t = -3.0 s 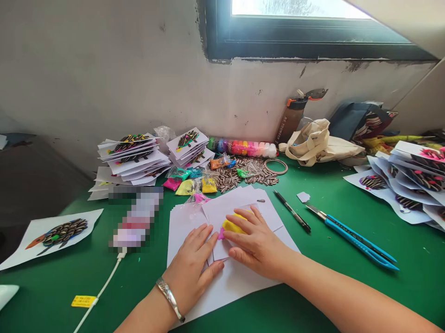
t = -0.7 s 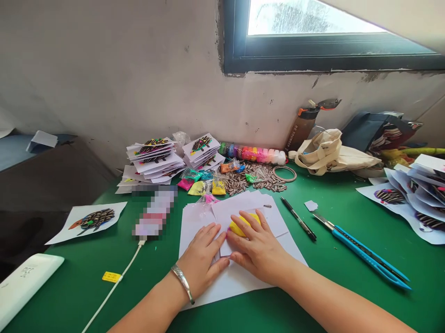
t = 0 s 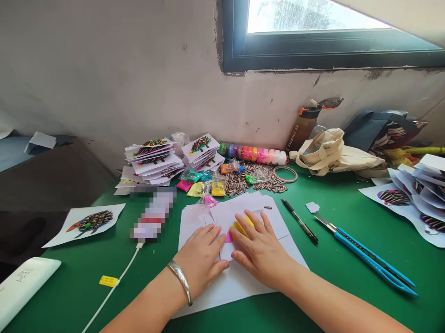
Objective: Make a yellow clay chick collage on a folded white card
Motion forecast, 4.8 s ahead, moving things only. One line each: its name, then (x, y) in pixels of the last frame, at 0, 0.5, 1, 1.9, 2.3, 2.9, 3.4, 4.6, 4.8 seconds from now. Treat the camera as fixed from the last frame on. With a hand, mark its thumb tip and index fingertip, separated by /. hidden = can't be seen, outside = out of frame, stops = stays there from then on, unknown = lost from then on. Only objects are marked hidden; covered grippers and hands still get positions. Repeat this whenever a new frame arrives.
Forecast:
left hand: (226, 260)/(229, 238) (224, 254)/(228, 230) (225, 256)/(228, 230) (224, 254)/(228, 230) (224, 254)/(228, 230) (224, 253)/(228, 231) (224, 252)/(229, 230) (221, 251)/(226, 229) (218, 249)/(223, 229)
right hand: (235, 253)/(230, 232) (246, 245)/(238, 226) (236, 255)/(229, 231) (237, 246)/(232, 222) (237, 249)/(230, 227) (240, 264)/(233, 232) (252, 270)/(240, 240) (257, 256)/(248, 236) (254, 257)/(246, 238)

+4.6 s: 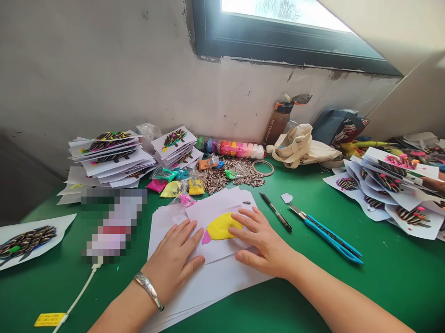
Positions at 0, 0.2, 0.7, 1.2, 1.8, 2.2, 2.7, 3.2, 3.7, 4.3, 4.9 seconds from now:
folded white card with yellow and pink clay chick: (224, 227) (222, 227) (218, 234) stops
small plastic bag of dark clay: hidden hidden hidden hidden (188, 164) (203, 239) (217, 233) (189, 220) (198, 226) (199, 230) (196, 233)
left hand: (200, 256)/(205, 231) (197, 255)/(202, 231) (191, 249)/(195, 236) (189, 255)/(196, 243) (187, 250)/(194, 240) (202, 229)/(205, 222) (219, 220)/(218, 224) (190, 209)/(193, 210) (201, 216)/(202, 219) (207, 224)/(202, 228) (207, 227)/(200, 227)
right hand: (237, 257)/(228, 236) (234, 258)/(226, 238) (206, 201)/(200, 204) (179, 188)/(186, 187) (195, 167)/(190, 162) (206, 235)/(203, 228) (227, 214)/(232, 229) (202, 198)/(203, 209) (214, 222)/(217, 234) (214, 229)/(221, 240) (216, 228)/(219, 242)

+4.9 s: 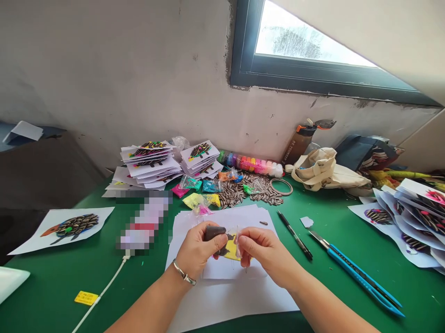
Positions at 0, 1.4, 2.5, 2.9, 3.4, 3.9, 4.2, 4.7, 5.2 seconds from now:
small plastic bag of dark clay: (218, 240) (218, 239) (222, 243) (224, 244) (221, 241) (218, 237) (212, 231) (209, 216) (208, 216)
left hand: (229, 235)/(221, 235) (230, 235)/(221, 236) (235, 239)/(228, 239) (238, 240)/(231, 241) (233, 236)/(226, 237) (227, 230)/(221, 231) (220, 222)/(214, 223) (214, 217)/(207, 206) (216, 222)/(207, 206)
right hand: (238, 238)/(240, 253) (234, 242)/(238, 255) (235, 248)/(232, 245) (242, 247)/(235, 248) (236, 242)/(234, 244) (242, 240)/(238, 237) (247, 228)/(248, 228) (251, 232)/(248, 228) (249, 228)/(249, 236)

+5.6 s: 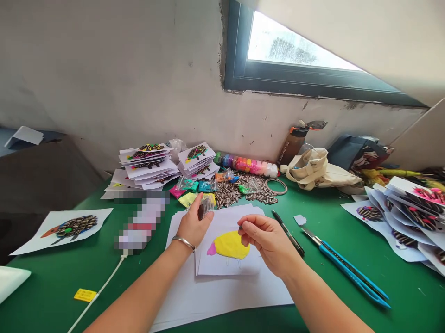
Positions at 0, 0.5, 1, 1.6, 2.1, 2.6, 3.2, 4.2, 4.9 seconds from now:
small plastic bag of dark clay: (205, 208) (224, 213) stops
small pinch of dark clay: (241, 227) (239, 232) (233, 234) (233, 238) (234, 238) (229, 231) (225, 228) (233, 239) (233, 240)
left hand: (213, 213)/(204, 194) (236, 237)/(237, 222) (234, 237)/(237, 241) (234, 237)/(238, 242) (236, 238)/(238, 245) (231, 232)/(229, 237) (228, 226)/(225, 231) (236, 237)/(236, 245) (237, 240)/(234, 246)
right hand: (243, 224)/(240, 226) (240, 228)/(239, 232) (240, 233)/(235, 230) (238, 241)/(232, 235) (239, 241)/(233, 236) (260, 223)/(255, 214) (255, 226)/(243, 214) (238, 240)/(231, 245) (239, 242)/(232, 249)

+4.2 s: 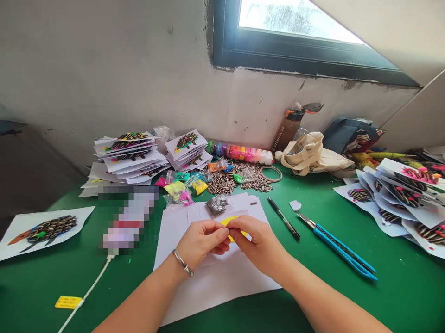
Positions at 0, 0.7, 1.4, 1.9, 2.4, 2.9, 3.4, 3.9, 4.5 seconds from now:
left hand: (232, 229)/(231, 237) (233, 232)/(230, 238) (233, 236)/(230, 237) (232, 233)/(228, 235) (227, 229)/(225, 228) (227, 228)/(225, 228) (227, 224)/(223, 230) (226, 224)/(221, 231) (223, 222)/(218, 229)
right hand: (233, 231)/(226, 238) (234, 233)/(227, 241) (234, 233)/(227, 239) (234, 234)/(232, 241) (237, 229)/(229, 233) (239, 228)/(234, 230) (239, 225)/(236, 230) (239, 223)/(237, 229) (234, 225)/(237, 231)

